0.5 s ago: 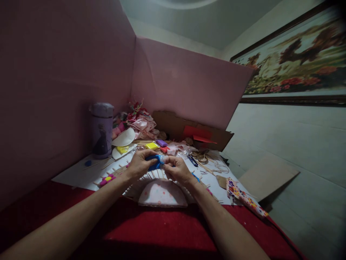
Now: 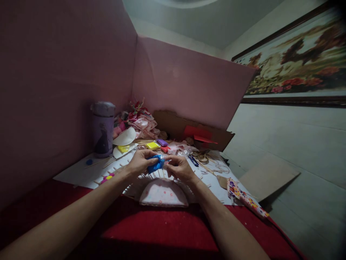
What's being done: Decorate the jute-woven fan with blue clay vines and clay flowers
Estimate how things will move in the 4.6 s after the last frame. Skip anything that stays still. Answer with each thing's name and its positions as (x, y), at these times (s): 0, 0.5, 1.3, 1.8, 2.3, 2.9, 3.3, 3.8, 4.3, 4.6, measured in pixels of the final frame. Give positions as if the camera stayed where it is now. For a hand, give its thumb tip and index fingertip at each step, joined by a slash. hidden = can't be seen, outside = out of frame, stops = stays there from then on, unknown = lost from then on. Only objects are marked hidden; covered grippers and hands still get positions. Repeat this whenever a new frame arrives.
clear plastic bag of blue clay: (156, 164) (157, 167) (158, 165) (157, 162) (158, 164) (156, 160) (156, 160) (160, 157) stops
right hand: (162, 165)/(160, 161) (162, 162)/(163, 165) (162, 163)/(165, 164) (168, 158)/(166, 158) (165, 161)/(167, 163) (175, 153)/(177, 153) (177, 148)/(174, 157) (172, 150)/(168, 153) (172, 153)/(170, 154) (167, 157)/(169, 158)

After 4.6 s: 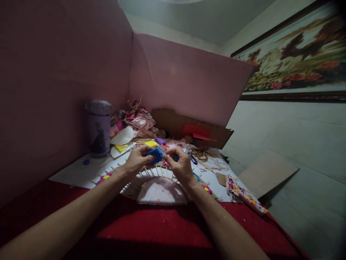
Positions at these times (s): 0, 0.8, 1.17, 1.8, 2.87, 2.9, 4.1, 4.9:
clear plastic bag of blue clay: (157, 155) (154, 157) (156, 159) (160, 162) (159, 155) (160, 156) (160, 161) (159, 165)
small lump of blue clay: (176, 158) (174, 158) (176, 160) hidden hidden hidden (169, 154) (165, 152)
left hand: (160, 156)/(157, 152) (157, 153)/(154, 151) (164, 162)/(162, 156) (162, 156)/(157, 153) (156, 155)/(161, 153) (156, 155)/(161, 153) (160, 152)/(157, 155) (161, 153)/(159, 159)

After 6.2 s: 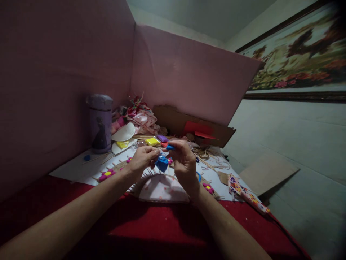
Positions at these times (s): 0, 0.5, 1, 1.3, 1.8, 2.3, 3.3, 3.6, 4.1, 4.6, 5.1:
small lump of blue clay: (170, 148) (166, 151) (169, 149) (164, 154) (164, 154) (166, 151) (170, 150) (173, 148) (170, 149) (173, 149) (174, 149)
right hand: (171, 152)/(168, 145) (166, 153)/(166, 149) (168, 151)/(167, 146) (165, 157)/(162, 154) (164, 156)/(163, 153) (165, 153)/(165, 152) (168, 150)/(168, 150) (172, 147)/(171, 147) (168, 148)/(168, 150) (173, 151)/(172, 151) (174, 150)/(173, 150)

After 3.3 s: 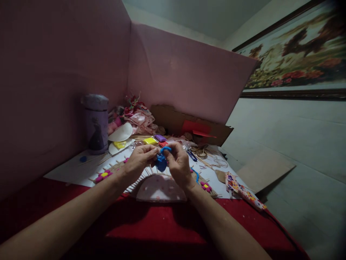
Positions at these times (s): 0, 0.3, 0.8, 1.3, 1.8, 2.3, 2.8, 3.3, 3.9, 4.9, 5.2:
left hand: (162, 150)/(159, 156) (162, 148)/(158, 155) (160, 148)/(157, 153) (160, 148)/(156, 155) (161, 151)/(156, 157) (161, 149)/(160, 155) (163, 158)/(161, 158) (162, 157)/(162, 156) (162, 154)/(161, 156) stops
right hand: (165, 150)/(165, 149) (169, 147)/(168, 147) (165, 148)/(165, 150) (170, 150)/(168, 151) (171, 150)/(169, 150) (172, 149)/(171, 149) (170, 150)/(170, 149) (170, 148)/(169, 150) (171, 145)/(169, 149) (173, 146)/(171, 150) (165, 150)/(165, 152)

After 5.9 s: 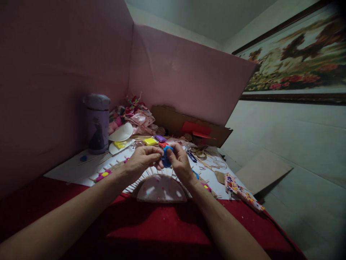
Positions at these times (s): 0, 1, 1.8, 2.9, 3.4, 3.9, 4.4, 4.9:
clear plastic bag of blue clay: (166, 160) (165, 161) (165, 161) (166, 161) (161, 155) (160, 153) (159, 158) (161, 158)
small lump of blue clay: (168, 150) (170, 150) (171, 150) (172, 146) (176, 144) (176, 154) stops
left hand: (165, 156)/(165, 156) (164, 155)/(161, 158) (164, 154)/(163, 158) (163, 156)/(162, 156) (159, 152)/(154, 151) (159, 152)/(153, 151) (154, 153)/(150, 152) (154, 152)/(158, 147)
right hand: (167, 149)/(167, 152) (169, 149)/(168, 152) (170, 149)/(168, 153) (174, 145)/(171, 149) (178, 143)/(176, 137) (166, 151)/(164, 149) (164, 154)/(162, 157) (168, 150)/(166, 153)

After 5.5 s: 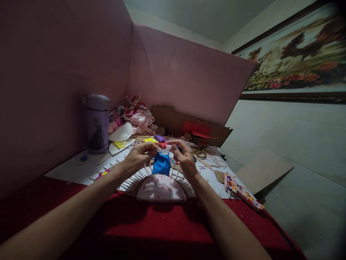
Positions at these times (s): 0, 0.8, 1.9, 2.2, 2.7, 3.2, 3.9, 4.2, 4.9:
clear plastic bag of blue clay: (162, 163) (160, 175) (157, 155) (159, 153) (158, 157) (161, 155) (159, 154) (158, 155) (155, 155)
small lump of blue clay: (179, 149) hidden (173, 156) (175, 155) (178, 155) (174, 159) (176, 156) (175, 157) hidden
left hand: (161, 152)/(158, 155) (162, 154)/(157, 162) (158, 160)/(160, 148) (159, 160)/(164, 152) (157, 148)/(158, 148) (161, 155)/(161, 154) (160, 149)/(161, 152) (159, 149)/(159, 150) (158, 148)/(156, 147)
right hand: (171, 145)/(167, 146) (169, 160)/(172, 161) (162, 156)/(165, 156) (172, 146)/(169, 145) (167, 149)/(168, 155) (167, 152)/(165, 157) (168, 148)/(168, 155) (166, 150)/(165, 154) (162, 154)/(158, 153)

